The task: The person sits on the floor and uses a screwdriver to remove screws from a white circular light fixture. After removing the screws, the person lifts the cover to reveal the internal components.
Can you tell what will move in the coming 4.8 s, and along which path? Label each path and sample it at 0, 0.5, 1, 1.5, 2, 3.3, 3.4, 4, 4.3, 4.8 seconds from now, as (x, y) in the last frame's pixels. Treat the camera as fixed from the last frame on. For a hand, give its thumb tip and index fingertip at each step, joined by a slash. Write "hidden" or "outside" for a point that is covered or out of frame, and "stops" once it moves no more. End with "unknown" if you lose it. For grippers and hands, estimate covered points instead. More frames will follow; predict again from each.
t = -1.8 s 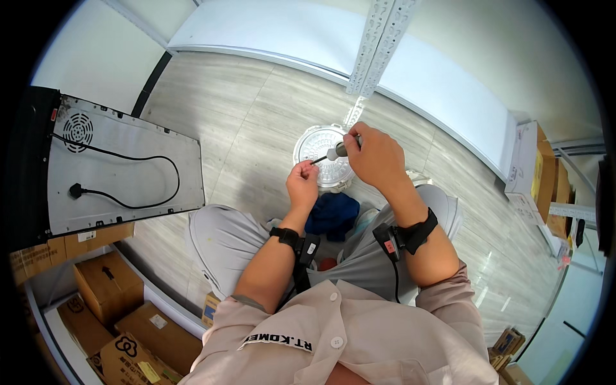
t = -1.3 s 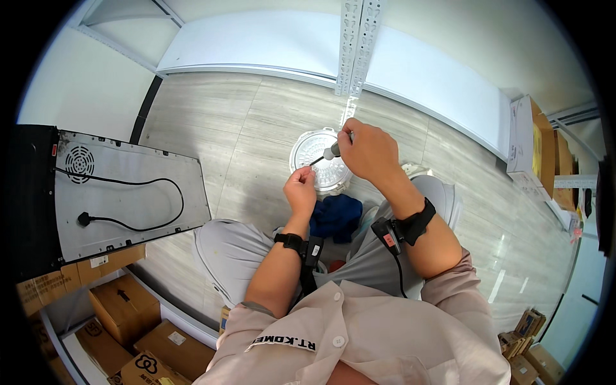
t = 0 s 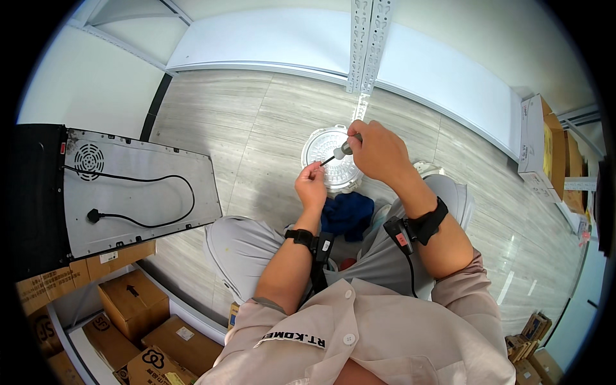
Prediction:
grey-handled screwdriver: (344, 149) (339, 161) (328, 171) (326, 173) (322, 175) hidden hidden hidden hidden hidden
left hand: (322, 168)/(319, 163) (325, 181)/(319, 167) (322, 191)/(321, 176) (323, 190)/(320, 178) (327, 191)/(320, 181) (339, 187)/(322, 185) (338, 185)/(319, 182) (341, 184)/(314, 181) (345, 187)/(318, 182) (349, 189)/(320, 185)
right hand: (353, 140)/(354, 137) (343, 156)/(339, 150) (329, 170)/(328, 164) (325, 171)/(325, 165) (316, 178)/(327, 169) (335, 195)/(334, 185) (336, 195)/(337, 186) (323, 191)/(322, 174) (322, 194)/(327, 183) (319, 196)/(324, 178)

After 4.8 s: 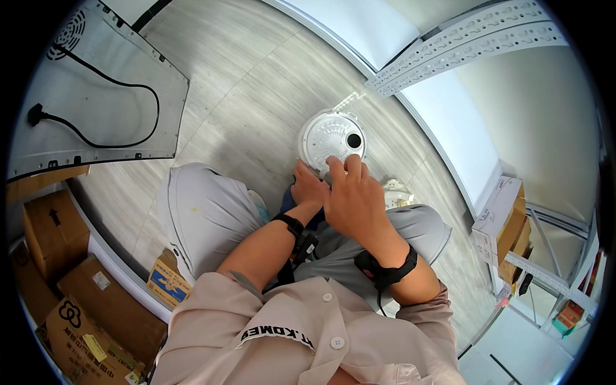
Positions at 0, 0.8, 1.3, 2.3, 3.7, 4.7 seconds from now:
grey-handled screwdriver: hidden (328, 176) (332, 173) (339, 173) (369, 159) (367, 159)
left hand: (328, 178)/(299, 161) (327, 178)/(299, 159) (328, 177)/(298, 159) (326, 170)/(296, 152) (304, 151)/(297, 150) (297, 137)/(281, 142)
right hand: (321, 182)/(335, 166) (326, 186)/(345, 168) (335, 180)/(342, 164) (331, 172)/(346, 164) (370, 160)/(380, 152) (367, 161)/(375, 151)

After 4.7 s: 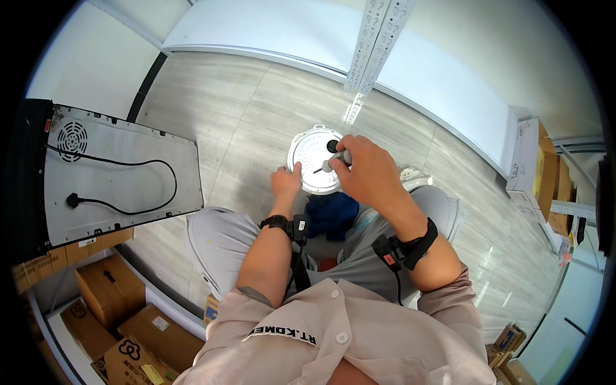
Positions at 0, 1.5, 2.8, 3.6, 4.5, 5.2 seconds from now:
grey-handled screwdriver: (335, 162) (348, 157) (342, 162) (342, 144) (342, 149) (339, 156)
left hand: (296, 161)/(285, 170) (314, 172)/(319, 170) (311, 185)/(309, 181) (315, 163)/(313, 165) (324, 167)/(320, 163) (324, 176)/(321, 173)
right hand: (334, 163)/(341, 151) (350, 154)/(358, 145) (343, 160)/(350, 149) (350, 141)/(355, 132) (351, 145)/(349, 136) (344, 152)/(342, 142)

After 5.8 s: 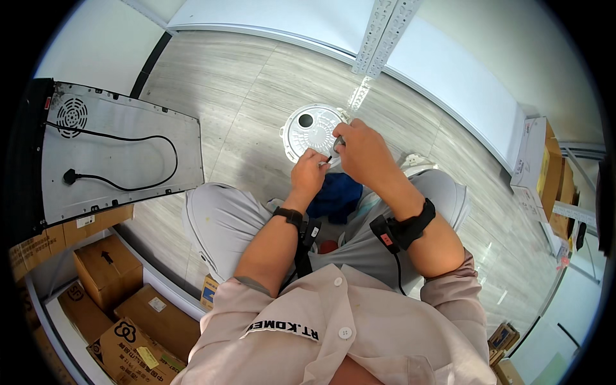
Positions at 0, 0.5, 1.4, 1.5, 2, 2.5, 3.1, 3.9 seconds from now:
grey-handled screwdriver: (339, 145) (337, 147) (335, 151) (335, 152) hidden hidden hidden (330, 168)
right hand: (341, 146)/(338, 137) (338, 149)/(336, 139) (336, 156)/(339, 145) (335, 156)/(341, 147) (325, 168)/(329, 155) (326, 164)/(338, 155) (332, 164)/(343, 147) (332, 170)/(337, 155)

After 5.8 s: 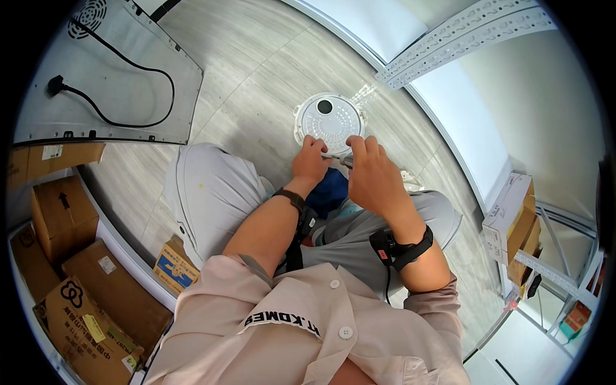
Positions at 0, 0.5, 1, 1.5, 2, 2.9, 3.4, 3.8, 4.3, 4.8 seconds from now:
grey-handled screwdriver: (347, 162) (351, 161) (350, 161) (352, 159) (349, 157) (488, 180) (455, 258) (395, 247) (371, 229) (376, 233)
cream round plastic cover: (411, 181) (411, 181) (411, 181) (411, 181) (411, 181) (411, 181) (411, 181) (411, 181) (388, 190) (387, 196)
white curved plastic handle: hidden hidden hidden hidden hidden hidden hidden (462, 224) (432, 201) (431, 200)
left hand: (330, 161)/(323, 152) (331, 161)/(324, 152) (331, 162)/(323, 153) (345, 164)/(330, 147) (347, 166)/(344, 153) (327, 155)/(326, 153) (367, 143)/(360, 135) (454, 243)/(449, 235) (436, 229)/(430, 221) (442, 233)/(440, 225)
right hand: (343, 157)/(358, 149) (346, 165)/(361, 155) (350, 167)/(361, 155) (353, 169)/(363, 157) (348, 169)/(359, 159) (508, 197)/(512, 186) (469, 250)/(472, 253) (408, 225)/(409, 227) (383, 213)/(378, 216) (385, 220)/(385, 220)

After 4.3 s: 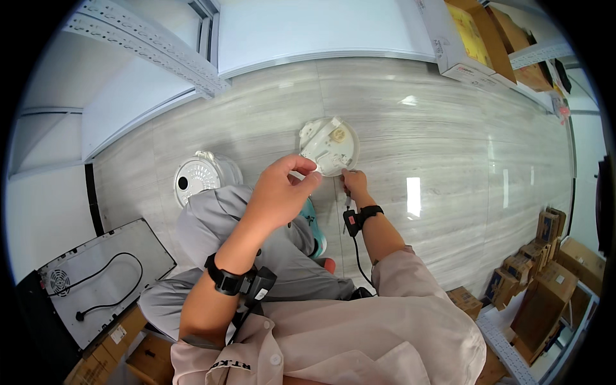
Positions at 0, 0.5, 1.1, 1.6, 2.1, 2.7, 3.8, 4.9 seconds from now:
grey-handled screwdriver: (347, 193) (354, 191) (361, 164) (317, 131) (246, 145) (190, 198) hidden (152, 201)
cream round plastic cover: (328, 146) (332, 153) (317, 116) (246, 98) (180, 144) (152, 196) (192, 162) (182, 167)
white curved plastic handle: (320, 138) (315, 140) (255, 125) (149, 151) (103, 222) (94, 269) (67, 251) (66, 245)
left hand: (319, 176)/(313, 171) (309, 184)/(305, 175) (196, 185)/(196, 175) (147, 201)/(149, 191) (131, 211)/(143, 202) (119, 245)/(125, 226) (153, 200)/(159, 186) (139, 205)/(147, 190)
right hand: (342, 170)/(343, 176) (350, 174)/(352, 172) (349, 139)/(352, 135) (284, 106)/(292, 96) (202, 136)/(213, 122) (151, 194)/(166, 183) (172, 228)/(175, 210) (148, 213)/(144, 192)

